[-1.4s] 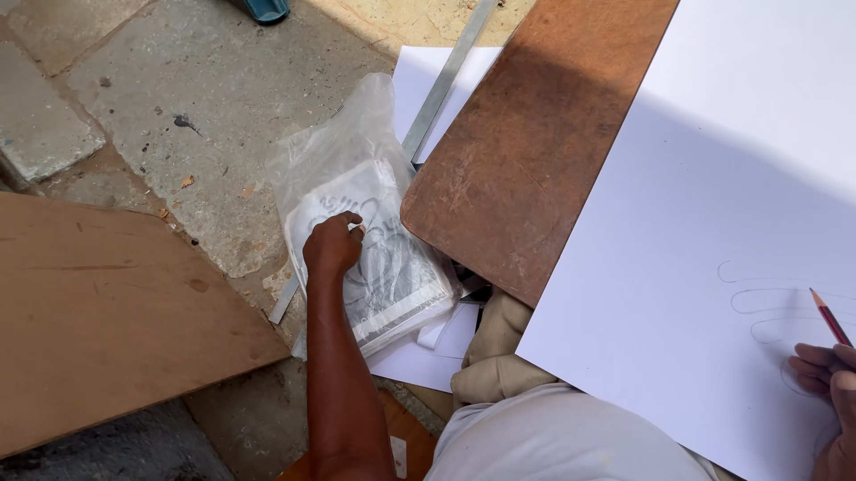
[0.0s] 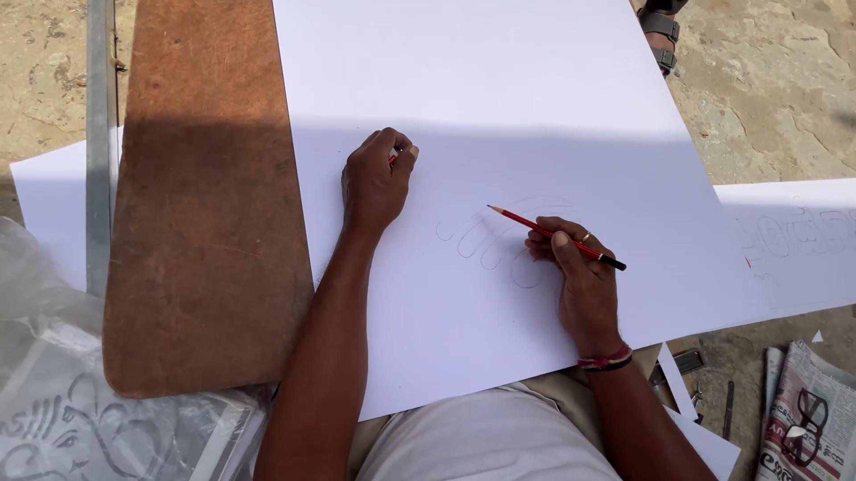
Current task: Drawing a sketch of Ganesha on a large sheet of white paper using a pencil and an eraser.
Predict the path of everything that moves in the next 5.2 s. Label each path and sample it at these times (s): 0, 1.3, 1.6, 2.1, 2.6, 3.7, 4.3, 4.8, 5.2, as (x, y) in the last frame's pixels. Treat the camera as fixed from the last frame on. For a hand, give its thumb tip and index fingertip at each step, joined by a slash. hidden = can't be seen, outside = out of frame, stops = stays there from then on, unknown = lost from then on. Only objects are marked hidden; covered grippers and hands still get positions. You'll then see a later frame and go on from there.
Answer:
red and black pencil: (556, 237) (508, 250) (533, 238) (541, 233) (509, 251) (579, 229) (548, 232) (583, 230) (599, 235)
right hand: (561, 234)/(543, 223) (503, 252)/(496, 245) (530, 236)/(521, 228) (539, 232)/(530, 224) (507, 253)/(499, 246) (577, 226)/(569, 221) (543, 231)/(536, 226) (581, 227)/(574, 222) (597, 232)/(589, 227)

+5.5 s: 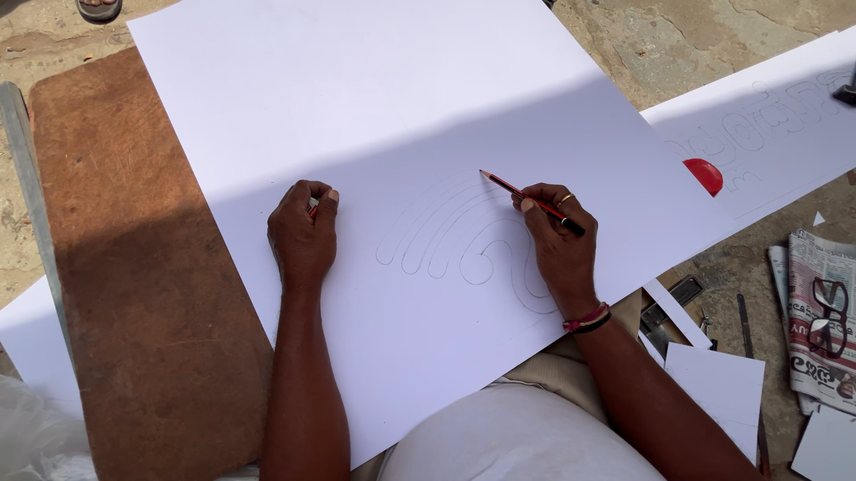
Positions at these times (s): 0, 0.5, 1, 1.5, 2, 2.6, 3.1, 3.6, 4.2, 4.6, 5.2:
red and black pencil: (532, 202) (541, 206) (523, 208) (529, 207) (532, 205) (475, 242) (475, 242) (466, 248) (440, 258) (454, 240) (460, 233)
right hand: (529, 201)/(521, 196) (536, 204)/(530, 198) (519, 207)/(513, 201) (523, 206)/(518, 201) (528, 204)/(522, 202) (469, 246)/(464, 240) (468, 247)/(463, 242) (463, 251)/(455, 248) (434, 264)/(428, 255) (449, 242)/(444, 234) (454, 235)/(450, 227)

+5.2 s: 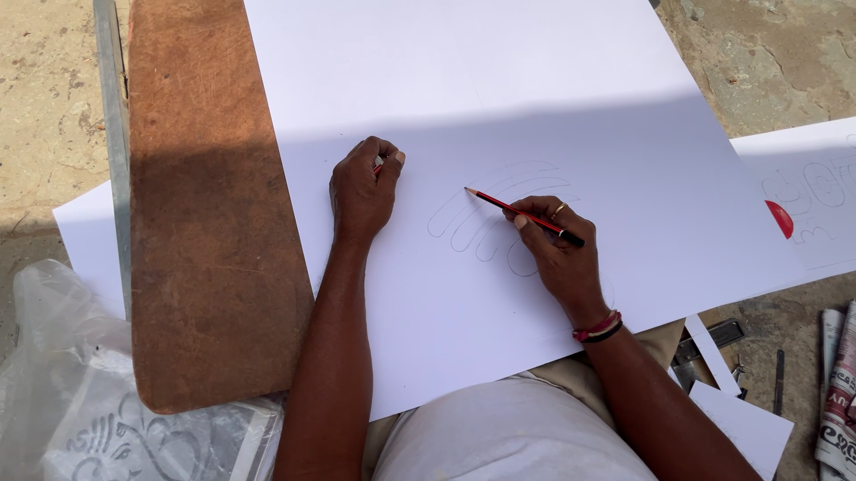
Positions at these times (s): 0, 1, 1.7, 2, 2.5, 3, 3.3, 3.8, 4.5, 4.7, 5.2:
red and black pencil: (524, 216) (578, 201) (546, 231) (528, 238) (513, 253) (549, 224) (554, 222) (568, 215) hidden hidden hidden
small white eraser with red sleeve: (379, 163) (379, 164) (379, 167) (378, 166) (378, 166) (379, 166) (379, 163) (381, 163) (420, 129) (411, 141) hidden
left hand: (398, 153)/(395, 160) (399, 155)/(396, 161) (399, 155)/(396, 163) (398, 155)/(396, 162) (397, 155)/(395, 163) (399, 154)/(397, 162) (400, 153)/(397, 161) (401, 153)/(398, 160) (432, 125)/(421, 139) (432, 135)/(421, 151) (554, 462)/(559, 371)
right hand: (519, 217)/(515, 208) (576, 199)/(570, 195) (543, 233)/(537, 222) (522, 240)/(517, 234) (510, 258)/(504, 255) (547, 225)/(540, 215) (550, 222)/(545, 212) (563, 216)/(559, 208) unknown

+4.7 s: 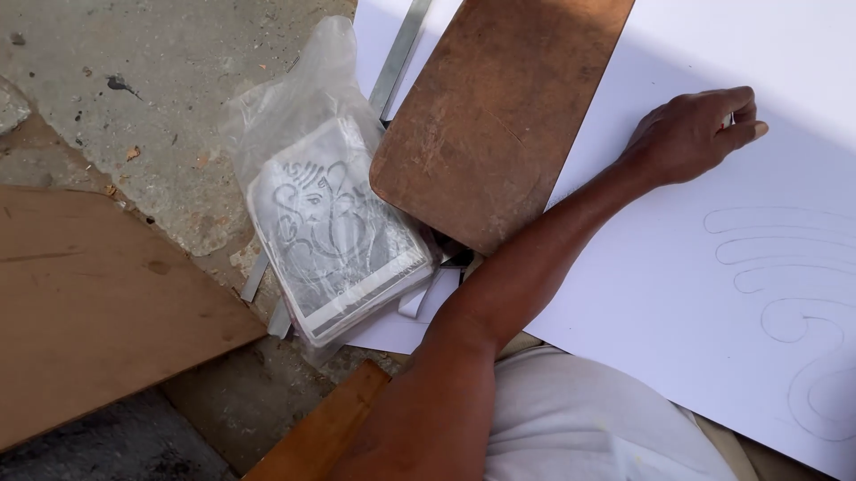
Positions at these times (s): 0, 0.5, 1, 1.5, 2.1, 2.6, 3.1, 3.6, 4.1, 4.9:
small white eraser with red sleeve: (729, 120) hidden hidden hidden hidden (556, 191) (505, 191) (518, 142) (517, 151) (543, 98)
large white sheet with pencil sketch: (729, 194) (729, 194) (729, 194) (729, 194) (729, 194) (782, 214) (784, 209) (792, 203) (804, 198) outside
left hand: (765, 127)/(728, 138) outside/(845, 462) (787, 458)/(796, 410) (644, 325)/(657, 313) outside (598, 200)/(583, 185) (535, 200)/(514, 171) (544, 144)/(545, 139) (542, 160)/(538, 156) (576, 93)/(573, 99)

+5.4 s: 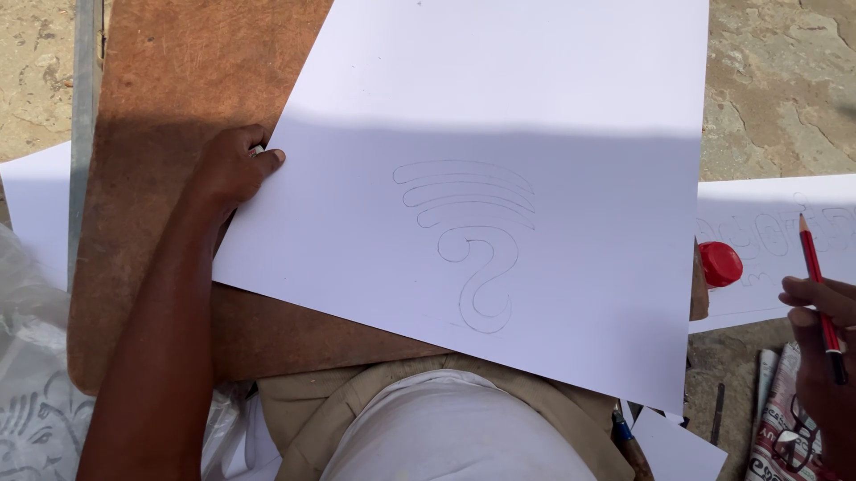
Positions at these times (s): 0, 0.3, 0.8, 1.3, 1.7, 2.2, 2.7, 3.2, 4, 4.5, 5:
red and black pencil: (821, 297) (622, 244) (481, 208) (492, 216) (501, 223) (501, 223) (501, 225) (500, 196) (496, 203) (499, 194) (498, 196)
small white eraser with red sleeve: (257, 148) (257, 146) hidden hidden hidden hidden hidden (360, 197) stops
large white sheet with pencil sketch: (502, 160) (501, 162) (487, 187) stops
left hand: (281, 158)/(278, 149) (283, 153)/(275, 145) (410, 195)/(412, 198) (438, 222)/(434, 219) (439, 228)/(436, 223) (440, 226)/(437, 221) (440, 229)/(436, 223) (372, 192)/(373, 194) stops
right hand: (796, 310)/(793, 291) (614, 252)/(622, 240) (492, 212)/(490, 204) (497, 222)/(493, 208) (564, 227)/(562, 217) (561, 227)/(561, 222) (561, 231)/(563, 231) (562, 207)/(563, 208) stops

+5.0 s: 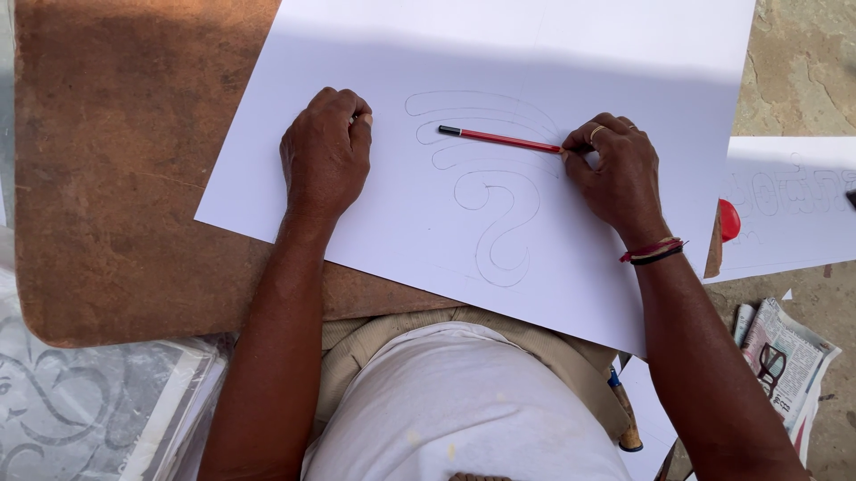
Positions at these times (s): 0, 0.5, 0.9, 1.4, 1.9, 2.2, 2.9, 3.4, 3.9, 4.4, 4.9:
red and black pencil: (503, 139) (497, 141) (494, 143) (505, 127) (504, 119) (505, 121) (503, 131) (558, 255) (781, 258) outside (837, 276)
large white sheet with pencil sketch: (495, 127) (495, 127) (495, 127) (495, 127) (495, 127) (495, 127) (495, 127) (502, 109) (530, 108) (621, 122) (660, 74)
brown wooden drawing board: (123, 167) (123, 167) (123, 167) (123, 167) (123, 167) (123, 167) (123, 167) (123, 167) (129, 152) (234, 128) (289, 87)
left hand: (364, 116)/(363, 121) (399, 131)/(396, 126) (402, 145)/(418, 131) (401, 152)/(422, 136) (400, 154)/(425, 136) (399, 150)/(424, 135) (389, 126)/(421, 107) (223, 168)/(205, 142) (259, 191)/(238, 168) (402, 274)/(391, 250) (436, 263)/(438, 234)
right hand: (570, 155)/(571, 155) (565, 158)/(566, 156) (561, 161)/(562, 159) (572, 149)/(571, 150) (572, 143)/(570, 143) (572, 148)/(571, 143) (571, 150)/(571, 148) (597, 258)/(593, 232) (736, 242)/(747, 240) (848, 289)/(841, 280) (820, 214)/(846, 201)

